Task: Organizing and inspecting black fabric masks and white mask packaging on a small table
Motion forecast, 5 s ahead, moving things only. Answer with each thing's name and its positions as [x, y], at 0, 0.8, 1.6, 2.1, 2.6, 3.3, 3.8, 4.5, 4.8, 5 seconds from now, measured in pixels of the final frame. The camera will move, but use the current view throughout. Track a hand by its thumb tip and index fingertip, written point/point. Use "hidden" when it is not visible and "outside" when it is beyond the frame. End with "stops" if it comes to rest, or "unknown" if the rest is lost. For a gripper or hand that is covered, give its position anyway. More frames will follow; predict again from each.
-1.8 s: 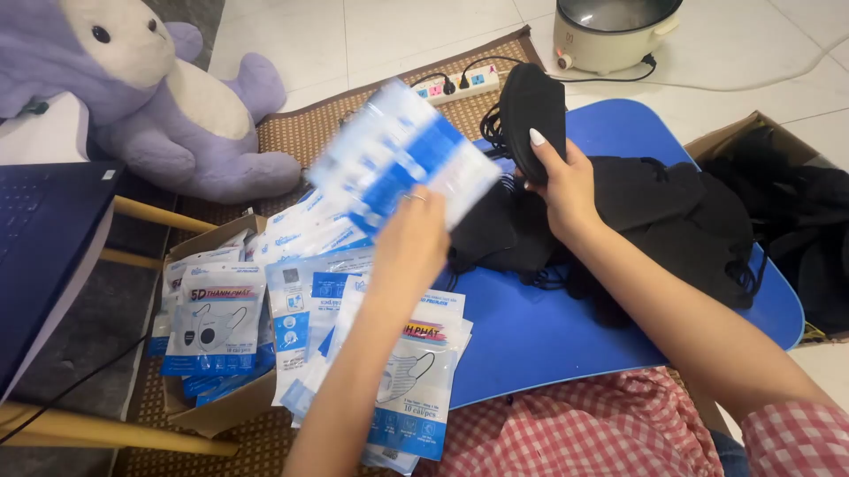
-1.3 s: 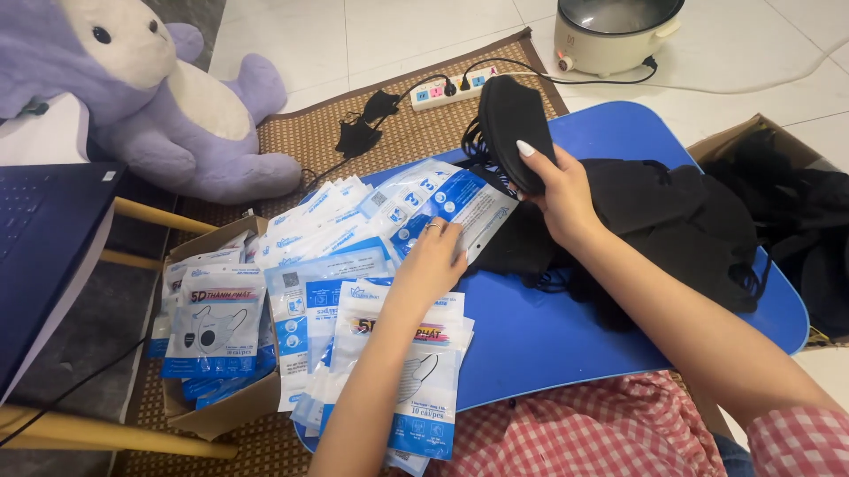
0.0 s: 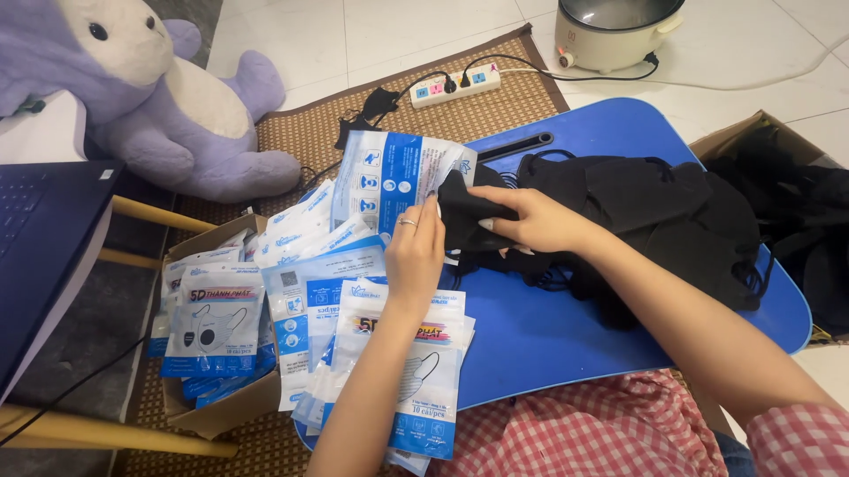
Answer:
white and blue mask packet: [398, 183] [445, 188] [454, 172] [442, 171] [441, 182] [403, 146] [176, 279] [201, 339] [193, 347] [193, 347]
left hand: [436, 215]/[436, 199] [484, 230]/[488, 216] [453, 220]/[478, 190] [395, 208]/[406, 198] [413, 197]/[400, 179] [419, 188]/[403, 175] [190, 310]/[161, 302] [234, 341]/[179, 345] [214, 240]/[176, 216] [381, 195]/[367, 155]
right hand: [491, 224]/[460, 196] [473, 217]/[461, 207] [486, 177]/[474, 176] [521, 157]/[564, 113] [481, 202]/[478, 194] [520, 151]/[500, 146] [511, 163]/[495, 156] [530, 141]/[519, 128] [471, 225]/[496, 185] [478, 214]/[481, 199]

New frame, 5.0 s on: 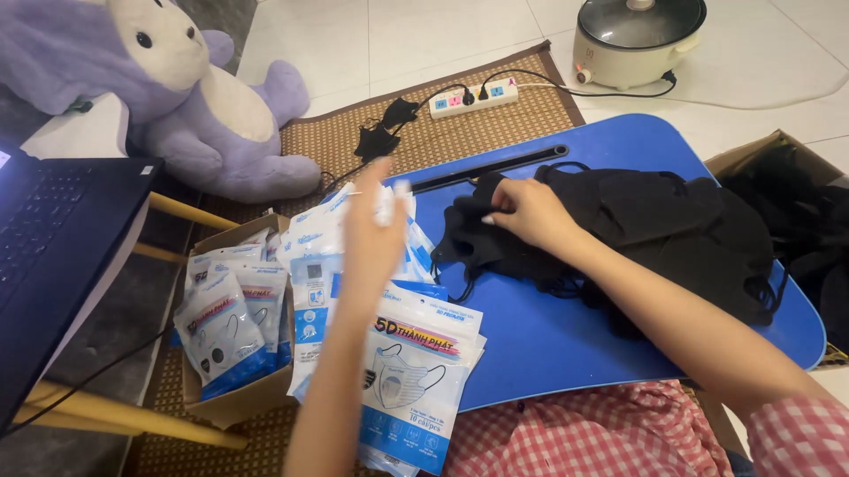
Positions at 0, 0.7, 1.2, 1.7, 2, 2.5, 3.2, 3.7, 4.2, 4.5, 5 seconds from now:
loose bunch of black masks: [488, 205] [460, 183] [409, 204] [415, 204] [414, 202] [414, 206] [412, 202] [430, 204] stops
black fabric mask: hidden hidden [506, 212] [505, 211] [507, 205] [491, 211] [498, 203] [496, 163] [459, 193] [456, 193] [449, 198]
left hand: [401, 197]/[389, 159] [459, 210]/[460, 192] [387, 208]/[390, 196] [391, 206]/[390, 195] [391, 205]/[390, 194] [391, 207]/[388, 195] [390, 207]/[386, 195] [407, 209]/[408, 194] [433, 204]/[434, 186] [447, 206]/[445, 191] [436, 197]/[458, 198]
right hand: [492, 221]/[495, 207] [474, 225]/[461, 207] [514, 185]/[510, 175] [514, 232]/[517, 219] [513, 179]/[519, 170] [496, 184]/[492, 196] [507, 204]/[495, 195] [515, 171]/[507, 154] [487, 224]/[464, 199] [484, 231]/[457, 205] [470, 235]/[447, 220]

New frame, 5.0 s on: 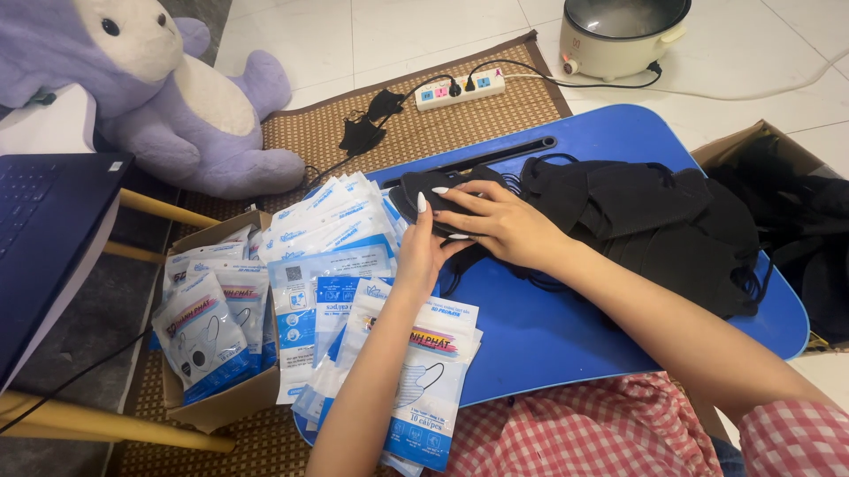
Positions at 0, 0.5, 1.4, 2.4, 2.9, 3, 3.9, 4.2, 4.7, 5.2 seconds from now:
loose bunch of black masks: [424, 203] [389, 200] [391, 199] [393, 201] [393, 200] [393, 199] [397, 197] [419, 203] [448, 213] [390, 199]
black fabric mask: hidden [488, 202] [485, 198] [486, 199] [486, 198] [486, 198] [507, 167] [510, 184] [481, 224] hidden
left hand: [424, 193]/[446, 194] [373, 199]/[383, 210] [376, 204]/[386, 217] [378, 205]/[389, 217] [380, 205]/[390, 218] [380, 204]/[389, 217] [383, 202]/[394, 207] [402, 205]/[412, 208] [442, 221]/[466, 234] [384, 200]/[382, 206]
right hand: [460, 231]/[436, 217] [473, 224]/[471, 192] [518, 162]/[498, 153] [504, 209]/[512, 173] [507, 210]/[514, 177] [506, 211]/[514, 180] [537, 126]/[535, 109] [521, 140]/[517, 129] [487, 183]/[489, 178] [522, 141]/[511, 142]

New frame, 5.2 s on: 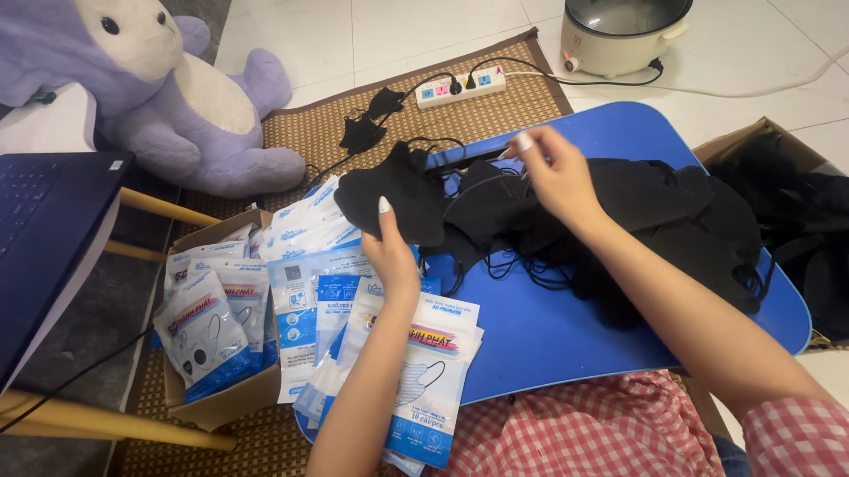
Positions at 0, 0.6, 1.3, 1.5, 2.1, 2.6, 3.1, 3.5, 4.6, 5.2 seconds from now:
loose bunch of black masks: [391, 197] [394, 196] [395, 197] [425, 199] [464, 212] [442, 202] [384, 205] [387, 205] [400, 206] [420, 197]
black fabric mask: [488, 205] [486, 201] [478, 269] [486, 266] [477, 215] hidden hidden hidden hidden hidden
black fabric mask: hidden hidden hidden hidden hidden hidden [486, 190] [482, 187] [487, 144] [424, 193]
left hand: [385, 199]/[383, 205] [386, 208]/[389, 207] [387, 200]/[388, 199] [419, 202]/[416, 205] [450, 217]/[455, 196] [423, 208]/[427, 200] [383, 216]/[382, 210] [384, 218]/[386, 211] [399, 208]/[390, 208] [412, 200]/[421, 190]
right hand: [523, 139]/[512, 140] [508, 203]/[503, 162] [506, 229]/[484, 227] [489, 218]/[477, 212] [458, 225]/[467, 148] [505, 164]/[486, 145] [496, 218]/[504, 168] [504, 207]/[501, 171] [512, 145]/[511, 135] [458, 219]/[437, 211]

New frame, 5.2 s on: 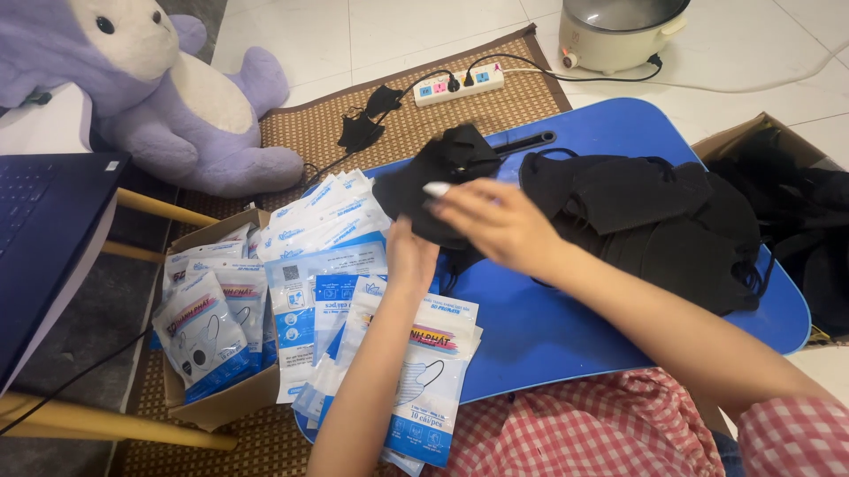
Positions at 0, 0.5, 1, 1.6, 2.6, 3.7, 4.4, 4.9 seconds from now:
loose bunch of black masks: [418, 196] [427, 199] [424, 202] [424, 193] [382, 195] [402, 198] [399, 193] [396, 195]
black fabric mask: hidden hidden [480, 143] [437, 186] hidden hidden hidden hidden
black fabric mask: [467, 237] [467, 237] [467, 237] hidden [453, 237] [465, 158] [410, 188] hidden
left hand: [410, 199]/[419, 189] [408, 198]/[424, 180] [404, 198]/[412, 194] [408, 200]/[422, 185] [364, 198]/[365, 209] [388, 199]/[386, 214] [399, 197]/[384, 207] [397, 199]/[383, 209]
right hand: [456, 218]/[435, 210] [462, 223]/[440, 200] [509, 177]/[502, 145] [447, 243]/[422, 215] [470, 274]/[455, 224] [478, 180]/[479, 187] [498, 161]/[494, 152] [484, 201]/[484, 182]

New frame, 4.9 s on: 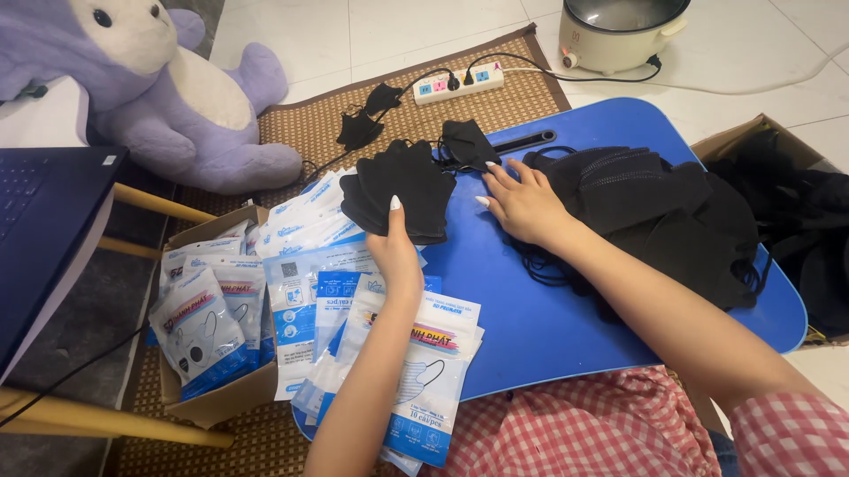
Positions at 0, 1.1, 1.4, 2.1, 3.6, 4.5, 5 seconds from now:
loose bunch of black masks: [398, 192] [411, 199] [423, 198] [416, 196] [414, 199] [454, 206] [462, 202]
black fabric mask: [468, 144] [484, 162] [448, 183] hidden hidden hidden hidden
black fabric mask: hidden hidden [543, 183] [529, 202] [487, 147] [494, 226] hidden
left hand: [400, 196]/[385, 207] [411, 201]/[394, 214] [423, 197]/[418, 196] [405, 197]/[395, 212] [405, 202]/[394, 216] [449, 210]/[457, 211] [458, 206]/[454, 185]
right hand: [485, 199]/[485, 181] [527, 135]/[530, 120] [458, 225]/[432, 225] [523, 221]/[520, 177] [516, 166]/[503, 112] [488, 198]/[481, 191] [482, 188]/[476, 128]

